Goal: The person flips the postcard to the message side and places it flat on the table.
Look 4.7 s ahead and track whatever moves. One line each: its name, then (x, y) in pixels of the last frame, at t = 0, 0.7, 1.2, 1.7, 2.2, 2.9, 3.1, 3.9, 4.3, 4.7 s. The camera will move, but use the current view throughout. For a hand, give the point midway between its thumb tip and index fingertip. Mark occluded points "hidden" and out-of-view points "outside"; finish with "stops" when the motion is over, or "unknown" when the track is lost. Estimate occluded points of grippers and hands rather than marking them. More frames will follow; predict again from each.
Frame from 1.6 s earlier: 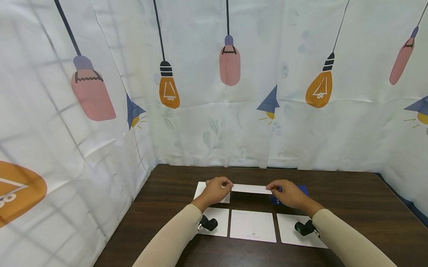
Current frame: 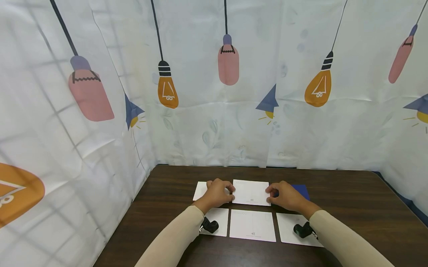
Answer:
pink postcard with red text and white back: (251, 193) (250, 193) (251, 195) (238, 191) stops
left hand: (229, 197) (228, 198) (229, 198) (234, 197) (242, 198) (251, 199) (253, 198) (261, 195) (265, 193) (266, 194)
right hand: (261, 199) (261, 200) (261, 200) (266, 196) (276, 196) (287, 195) (291, 194) (301, 196) stops

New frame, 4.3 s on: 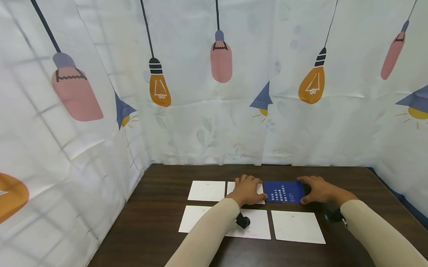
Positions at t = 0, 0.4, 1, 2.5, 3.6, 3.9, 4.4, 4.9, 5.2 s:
right hand: (295, 193) (295, 194) (295, 194) (300, 187) (304, 195) stops

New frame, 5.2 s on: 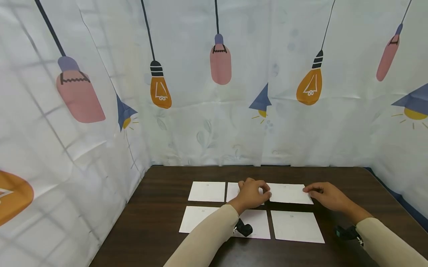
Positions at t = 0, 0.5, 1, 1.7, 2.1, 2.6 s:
left hand: (265, 194) (267, 199) (266, 200) (265, 200) (263, 197) (250, 189)

